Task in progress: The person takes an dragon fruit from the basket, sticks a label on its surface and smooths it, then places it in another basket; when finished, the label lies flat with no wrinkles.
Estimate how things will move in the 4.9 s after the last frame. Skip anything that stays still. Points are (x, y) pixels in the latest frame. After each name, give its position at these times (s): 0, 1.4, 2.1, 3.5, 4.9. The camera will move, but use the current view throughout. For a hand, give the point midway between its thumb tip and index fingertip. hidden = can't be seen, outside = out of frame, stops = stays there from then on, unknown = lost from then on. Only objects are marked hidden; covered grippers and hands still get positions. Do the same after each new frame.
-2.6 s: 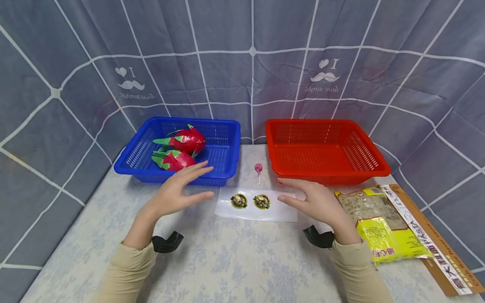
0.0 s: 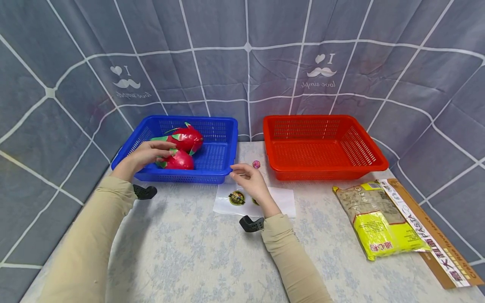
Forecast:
red dragon fruit with green tips: (177, 160) (181, 154) (214, 151) (255, 227) (253, 227)
left hand: (171, 149) (168, 136) (198, 131) (238, 220) (220, 197)
right hand: (228, 171) (227, 171) (241, 160) (265, 227) (266, 192)

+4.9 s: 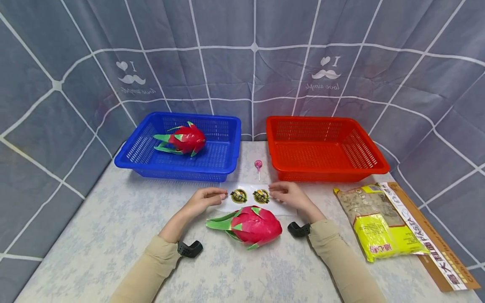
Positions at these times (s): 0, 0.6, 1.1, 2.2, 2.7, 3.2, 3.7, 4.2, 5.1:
red dragon fruit with green tips: (254, 226) (254, 226) (254, 226) (252, 222) (252, 215) (251, 213) (251, 211) (252, 213) (255, 216)
round black and gold label: (261, 196) (262, 196) (271, 197) (267, 220) (264, 209) (261, 208) (259, 207) (260, 209) (263, 212)
left hand: (222, 195) (223, 197) (226, 194) (252, 215) (250, 206) (249, 205) (248, 204) (253, 210) (252, 211)
right hand: (268, 192) (264, 194) (273, 193) (263, 215) (259, 210) (256, 208) (259, 202) (260, 203) (263, 204)

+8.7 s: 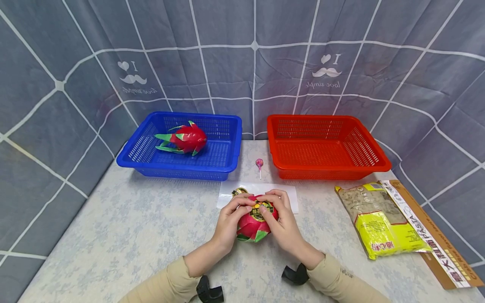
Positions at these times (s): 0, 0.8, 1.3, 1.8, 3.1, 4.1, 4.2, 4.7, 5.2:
red dragon fruit with green tips: (255, 218) (254, 218) (254, 215) (260, 221) (312, 140) (294, 155) stops
round black and gold label: (262, 210) (261, 208) (263, 205) (267, 213) (319, 139) (294, 163) stops
left hand: (250, 206) (251, 204) (252, 204) (254, 206) (275, 173) (191, 118) (184, 117) (174, 132) (178, 136)
right hand: (256, 205) (261, 201) (257, 204) (266, 214) (318, 138) (249, 152) (242, 157) (232, 165) (232, 166)

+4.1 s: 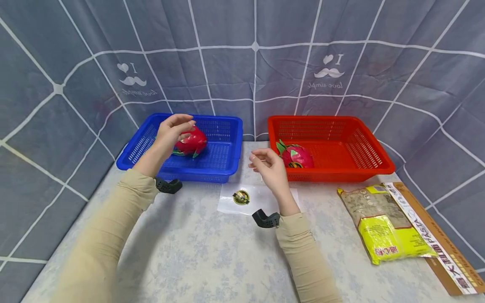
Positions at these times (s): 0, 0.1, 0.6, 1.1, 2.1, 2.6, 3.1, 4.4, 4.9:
red dragon fruit with green tips: (189, 141) (189, 141) (189, 141) (188, 140) (189, 144) (187, 144) (189, 142) (251, 228) (251, 229)
left hand: (191, 120) (184, 119) (174, 134) (178, 137) (181, 149) (181, 145) (179, 133) (242, 247) (225, 202)
right hand: (250, 155) (242, 160) (233, 167) (233, 169) (233, 169) (233, 169) (233, 169) (262, 224) (260, 196)

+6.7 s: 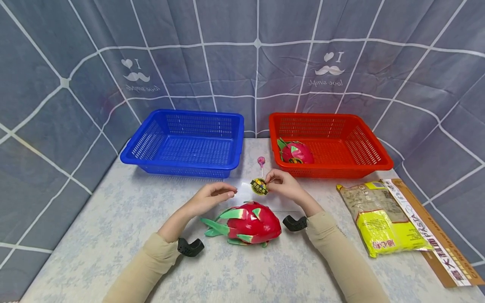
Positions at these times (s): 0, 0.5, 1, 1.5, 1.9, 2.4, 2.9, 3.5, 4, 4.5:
red dragon fruit with green tips: (252, 223) (252, 223) (249, 219) (247, 208) (246, 210) (246, 209) (245, 207) (247, 206) (244, 209) (244, 209)
round black and gold label: (259, 187) (268, 194) (272, 194) (267, 205) (264, 213) (261, 207) (258, 197) (258, 196) (256, 204) (255, 206)
left hand: (232, 194) (247, 207) (245, 212) (238, 208) (239, 208) (238, 204) (237, 198) (235, 197) (243, 204) (242, 202)
right hand: (264, 185) (272, 194) (276, 193) (272, 201) (269, 206) (261, 206) (252, 198) (252, 196) (246, 203) (247, 205)

